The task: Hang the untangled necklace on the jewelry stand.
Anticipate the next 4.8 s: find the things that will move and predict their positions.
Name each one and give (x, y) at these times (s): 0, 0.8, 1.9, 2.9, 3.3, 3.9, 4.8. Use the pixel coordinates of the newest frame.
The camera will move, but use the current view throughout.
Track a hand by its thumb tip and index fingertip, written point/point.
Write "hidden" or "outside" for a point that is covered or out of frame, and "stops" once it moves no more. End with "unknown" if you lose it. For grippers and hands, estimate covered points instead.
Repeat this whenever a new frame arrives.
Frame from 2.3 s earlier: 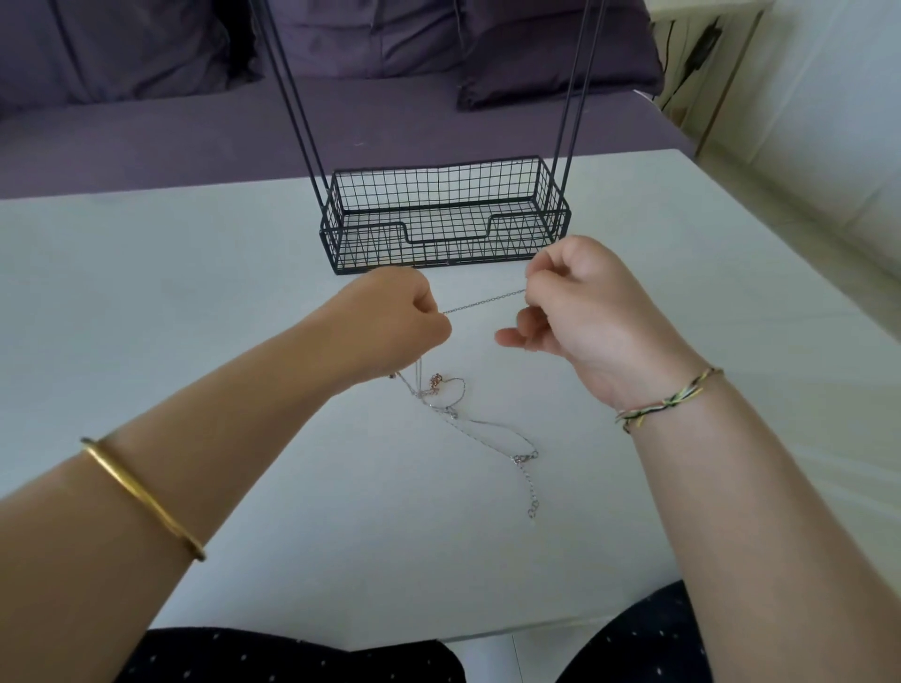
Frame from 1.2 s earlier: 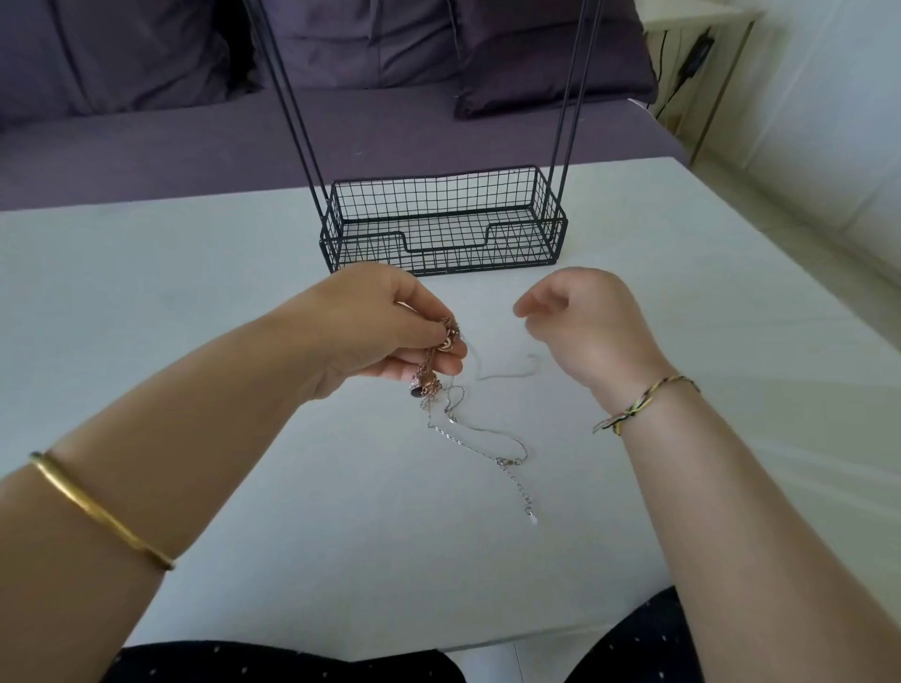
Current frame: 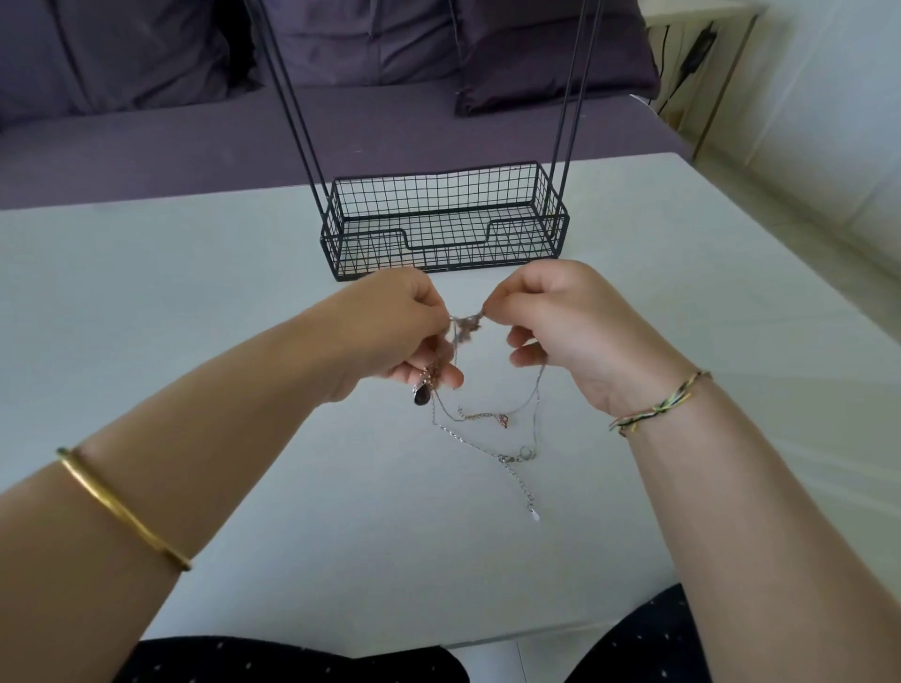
tangled bunch of thin chain necklaces: (453, 359) (473, 360) (488, 355) (489, 357) (494, 358) (465, 350) (512, 333)
left hand: (437, 313)/(446, 328) (434, 307)/(446, 327) (443, 308)/(440, 314) (468, 314)/(459, 314) (474, 305)/(475, 330) (449, 296)/(452, 310) (417, 319)/(430, 351)
right hand: (487, 309)/(483, 311) (475, 298)/(477, 313) (507, 311)/(499, 315) (504, 286)/(506, 262) (509, 290)/(480, 291) (505, 292)/(490, 281) (572, 242)/(562, 244)

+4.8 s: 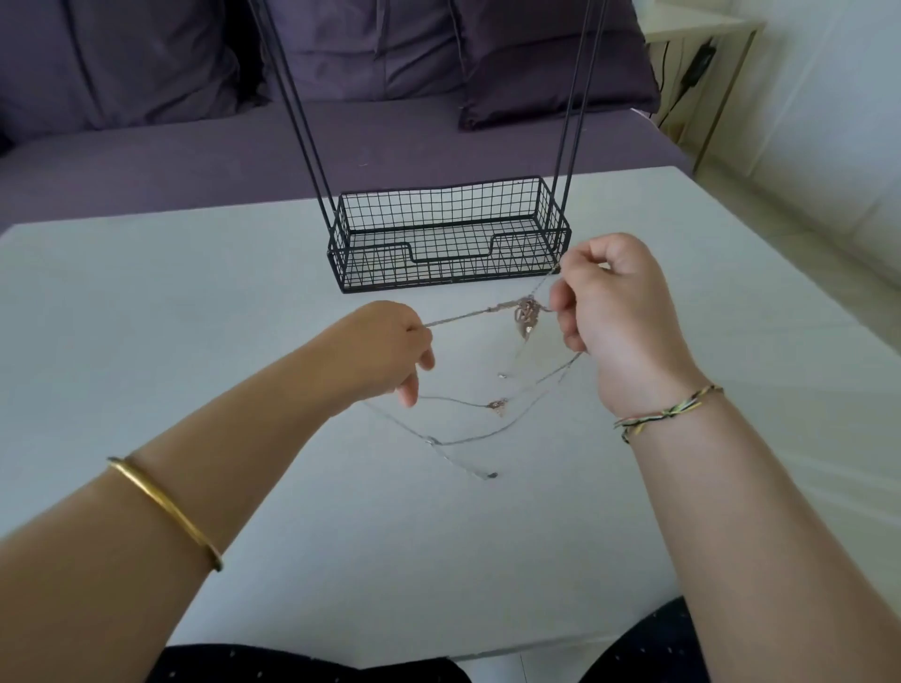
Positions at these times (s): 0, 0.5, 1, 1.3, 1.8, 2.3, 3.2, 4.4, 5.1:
tangled bunch of thin chain necklaces: (515, 345) (513, 376) (528, 378) (515, 377) (478, 371) (483, 374) (487, 363) (484, 354) (476, 365)
left hand: (422, 331)/(434, 363) (489, 332)/(511, 309) (488, 336)/(485, 342) (458, 350)/(453, 355) (401, 326)/(408, 338) (493, 342)/(486, 340) (448, 302)/(444, 303) (440, 292)/(444, 282) (477, 300)/(466, 309)
right hand: (574, 256)/(563, 259) (498, 263)/(491, 274) (518, 247)/(502, 249) (547, 287)/(535, 256) (492, 325)/(493, 329) (495, 310)/(486, 315) (497, 311)/(495, 316) (513, 294)/(503, 301) (487, 296)/(478, 302)

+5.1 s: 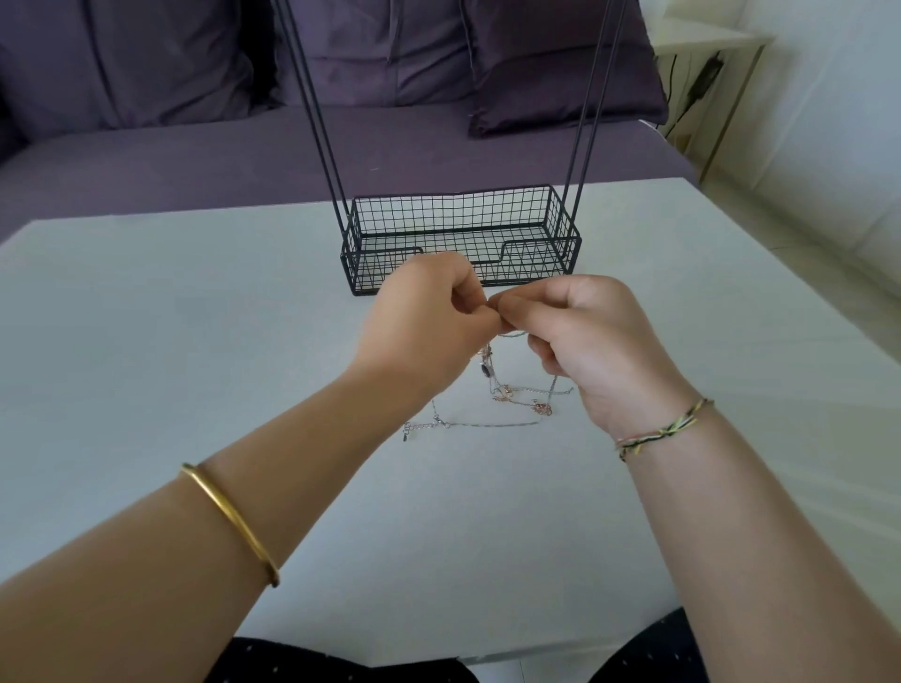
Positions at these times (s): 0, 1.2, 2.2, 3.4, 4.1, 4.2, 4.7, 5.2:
tangled bunch of thin chain necklaces: (489, 369) (487, 364) (489, 358) (480, 352) (470, 352) (474, 353) (482, 361) (508, 374)
left hand: (491, 305)/(480, 314) (479, 311)/(472, 309) (488, 312)/(483, 280) (463, 297)/(470, 294) (455, 268)/(483, 327) (446, 272)/(479, 334) (395, 233)/(470, 317) (416, 291)/(436, 302)
right hand: (501, 301)/(493, 308) (507, 318)/(508, 319) (511, 287)/(503, 289) (527, 308)/(514, 314) (545, 301)/(547, 297) (544, 300)/(552, 294) (539, 331)/(519, 319) (558, 291)/(549, 282)

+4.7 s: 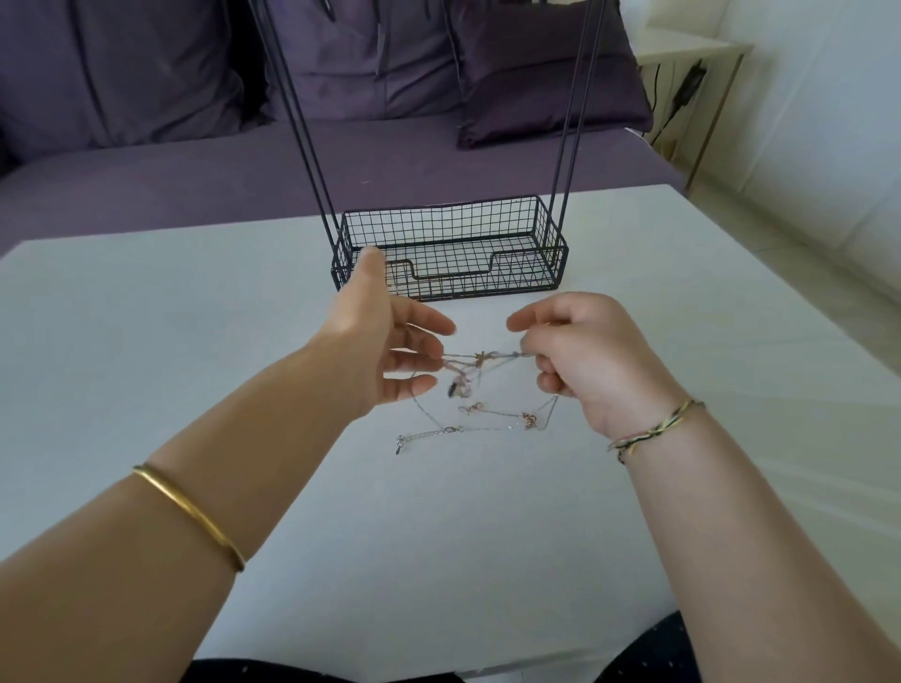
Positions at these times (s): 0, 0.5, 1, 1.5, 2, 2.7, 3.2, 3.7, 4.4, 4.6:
tangled bunch of thin chain necklaces: (472, 373) (498, 385) (495, 387) (474, 380) (497, 421) (504, 406) (482, 401) (469, 379) (509, 409) (493, 412)
left hand: (383, 249)/(458, 330) (404, 305)/(425, 316) (398, 348)/(408, 374) (371, 377)/(394, 358) (472, 446)/(448, 417) (425, 311)/(450, 320) (402, 328)/(419, 338) (354, 321)/(380, 318) (428, 363)/(436, 350) (431, 381)/(462, 355)
right hand: (527, 342)/(507, 330) (545, 301)/(535, 293) (566, 325)/(553, 273) (557, 353)/(540, 366) (521, 359)/(496, 371) (581, 358)/(576, 374) (606, 326)/(586, 317) (547, 365)/(551, 358) (638, 400)/(627, 405) (637, 397)/(624, 404)

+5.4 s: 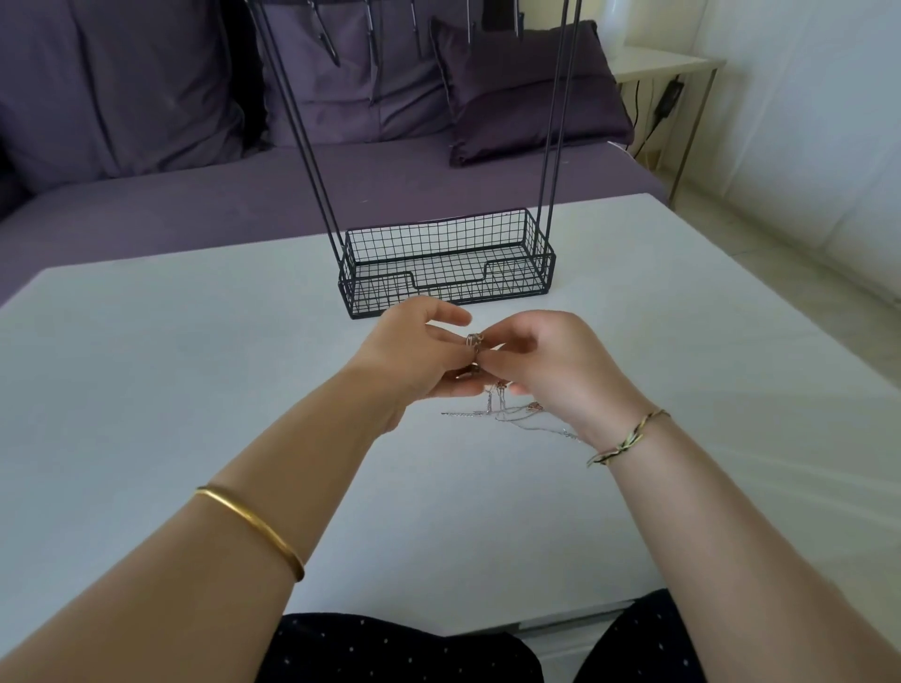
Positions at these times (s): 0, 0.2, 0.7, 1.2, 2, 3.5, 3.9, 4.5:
tangled bunch of thin chain necklaces: (496, 386) (490, 384) (502, 374) (501, 373) (504, 376) (502, 360) (501, 362) (482, 362)
left hand: (477, 353)/(473, 326) (475, 349)/(472, 327) (476, 349)/(487, 332) (441, 334)/(477, 331) (471, 346)/(475, 349) (456, 313)/(462, 317) (457, 321)/(485, 332) (449, 292)/(462, 292)
right hand: (477, 351)/(470, 345) (485, 358)/(476, 365) (516, 326)/(510, 329) (524, 313)/(514, 316) (536, 323)/(523, 321) (540, 319)/(546, 331) (539, 301)/(551, 327) (503, 316)/(501, 319)

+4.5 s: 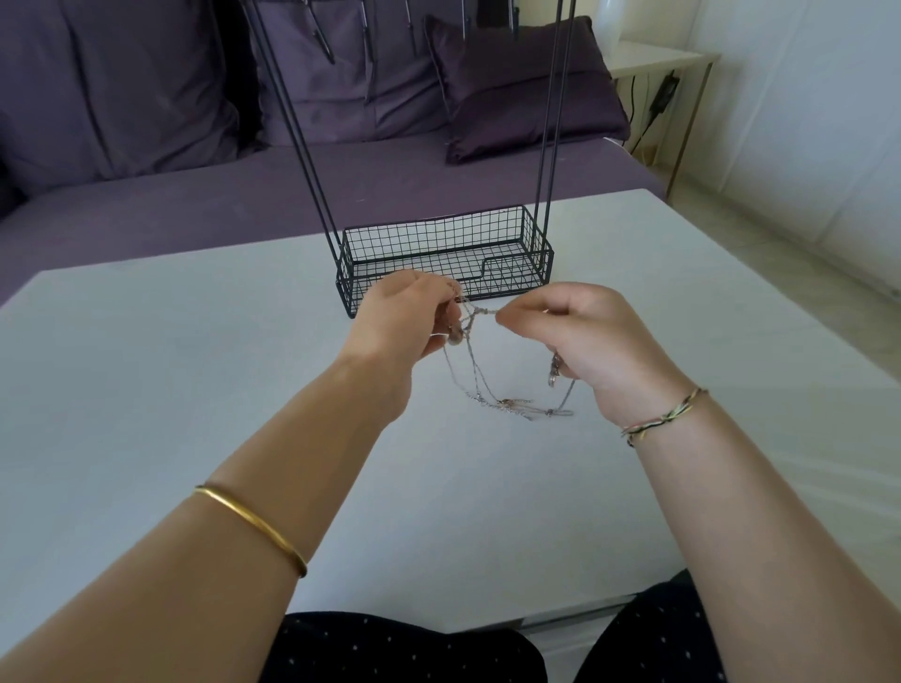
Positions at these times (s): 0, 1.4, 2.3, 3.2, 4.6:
tangled bunch of thin chain necklaces: (481, 359) (481, 351) (485, 344) (503, 362) (480, 371)
left hand: (447, 290)/(460, 290) (451, 302)/(464, 282) (445, 315)/(460, 330) (513, 332)/(510, 331) (454, 294)/(459, 297)
right hand: (502, 313)/(500, 316) (503, 312)/(500, 319) (559, 261)/(555, 299) (531, 275)/(526, 307) (505, 305)/(504, 313)

